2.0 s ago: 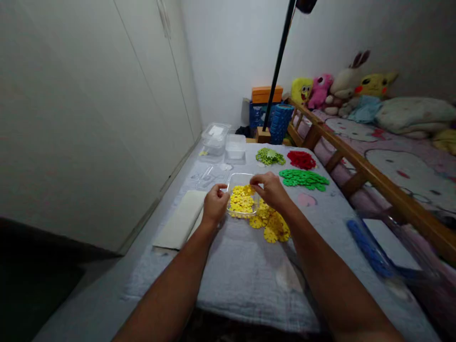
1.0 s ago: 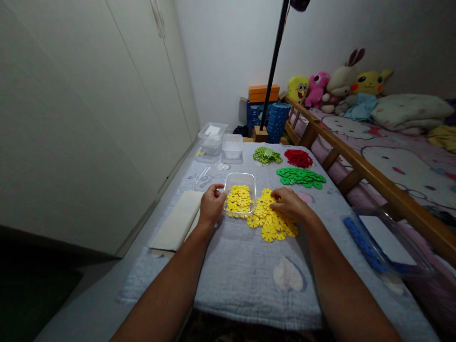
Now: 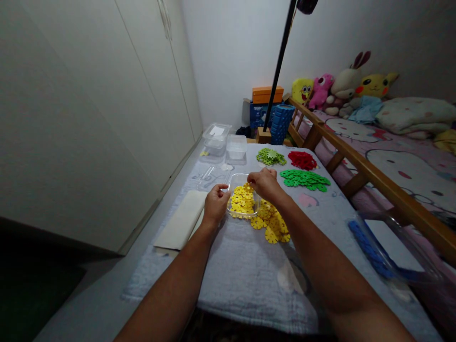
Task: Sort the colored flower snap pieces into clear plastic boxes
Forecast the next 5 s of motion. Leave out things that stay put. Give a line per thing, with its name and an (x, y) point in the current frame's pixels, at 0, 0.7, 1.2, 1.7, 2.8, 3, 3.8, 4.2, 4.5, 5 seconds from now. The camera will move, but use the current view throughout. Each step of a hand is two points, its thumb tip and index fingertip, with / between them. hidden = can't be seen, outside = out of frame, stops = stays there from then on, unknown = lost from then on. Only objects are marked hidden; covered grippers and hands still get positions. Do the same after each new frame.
yellow flower snap piece: hidden (271, 194) (272, 195) (256, 185) hidden hidden hidden hidden hidden hidden
yellow flower snap piece: hidden hidden hidden hidden hidden (271, 200) (273, 193) (246, 190) hidden hidden

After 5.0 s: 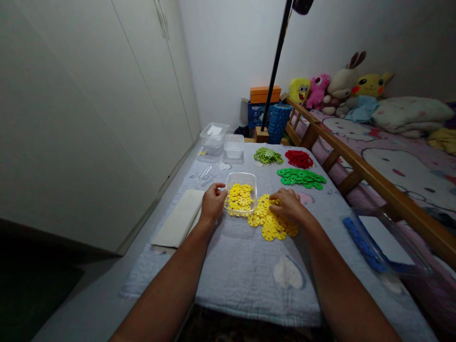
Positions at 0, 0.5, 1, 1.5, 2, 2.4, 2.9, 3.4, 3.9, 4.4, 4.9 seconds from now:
yellow flower snap piece: (269, 200) (269, 199) (247, 188) hidden hidden hidden hidden hidden hidden hidden hidden
yellow flower snap piece: hidden hidden hidden hidden (260, 209) (260, 209) (250, 195) hidden hidden hidden hidden
yellow flower snap piece: hidden hidden hidden hidden hidden hidden hidden hidden (258, 211) (259, 210) (267, 196)
right hand: (272, 206)/(269, 202) (272, 197)/(273, 199) (253, 186)/(250, 186) (249, 187)/(243, 185) (260, 212)/(258, 206) (265, 212)/(263, 209) (255, 192)/(252, 193) (251, 190)/(245, 185) (261, 211)/(258, 207) (262, 214)/(257, 208) (269, 194)/(270, 195)

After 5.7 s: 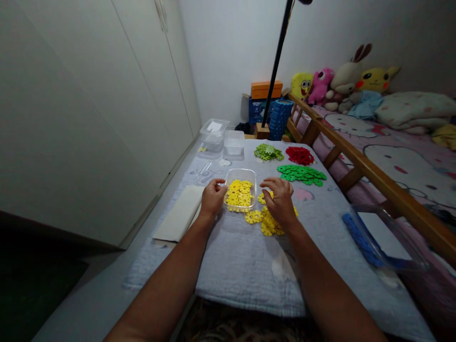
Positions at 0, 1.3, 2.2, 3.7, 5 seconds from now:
yellow flower snap piece: (250, 217) (255, 192) hidden hidden hidden
right hand: (264, 191)/(258, 189) (261, 192)/(261, 194) (257, 218)/(255, 213) (273, 185)/(270, 184) (260, 185)/(255, 182)

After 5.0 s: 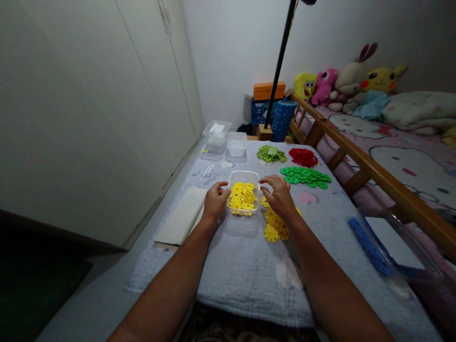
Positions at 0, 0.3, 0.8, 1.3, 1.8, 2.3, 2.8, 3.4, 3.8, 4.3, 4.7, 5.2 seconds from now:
yellow flower snap piece: hidden (281, 198) (280, 197) (280, 196) (263, 185) hidden hidden hidden hidden hidden hidden hidden
yellow flower snap piece: hidden hidden hidden hidden hidden hidden hidden hidden hidden (269, 197) (270, 196) (274, 182)
right hand: (263, 188)/(258, 185) (286, 188)/(282, 187) (284, 197)/(282, 196) (285, 196)/(284, 195) (269, 185)/(270, 187) (263, 183)/(261, 185) (278, 199)/(277, 195) (259, 183)/(258, 184) (259, 182)/(256, 184) (271, 201)/(271, 198) (271, 198)/(275, 196) (277, 181)/(277, 183)

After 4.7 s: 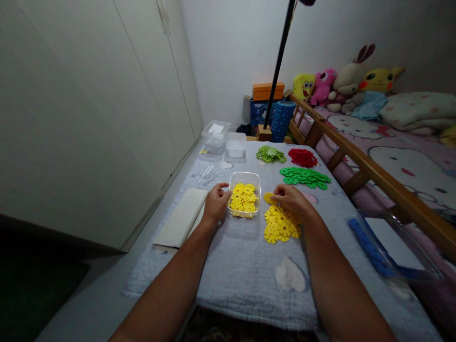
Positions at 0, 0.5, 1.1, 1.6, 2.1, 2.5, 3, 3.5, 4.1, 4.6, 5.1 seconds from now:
yellow flower snap piece: (269, 197) (274, 183) (247, 192) hidden hidden hidden hidden hidden hidden hidden hidden
yellow flower snap piece: hidden (269, 199) (269, 198) (269, 197) (260, 186) hidden hidden hidden hidden hidden hidden
pile of yellow flower snap pieces: (281, 222) (281, 222) (281, 222) (281, 222) (281, 222) (281, 222) (281, 222) (281, 222) (280, 222) (278, 211) (280, 212)
right hand: (271, 199)/(275, 197) (276, 182)/(277, 183) (252, 190)/(249, 190) (270, 201)/(269, 197) (266, 182)/(264, 181) (254, 184)/(251, 180) (293, 207)/(292, 208) (286, 211)/(286, 206) (263, 236)/(268, 208) (262, 216)/(268, 198) (270, 211)/(269, 207)

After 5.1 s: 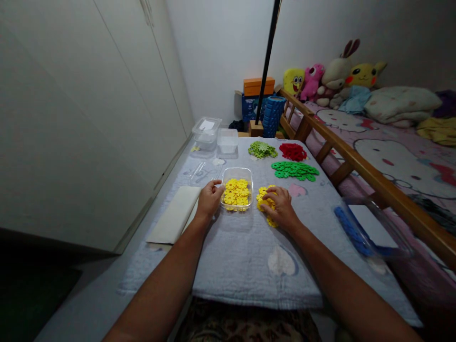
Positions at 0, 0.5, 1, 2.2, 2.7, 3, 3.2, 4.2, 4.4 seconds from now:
yellow flower snap piece: hidden hidden hidden hidden hidden (281, 194) (276, 193) (236, 182) hidden
right hand: (262, 205)/(261, 201) (264, 185)/(261, 185) (246, 182)/(239, 178) (263, 176)/(262, 176) (263, 173)/(261, 171) (284, 195)/(286, 195) unknown

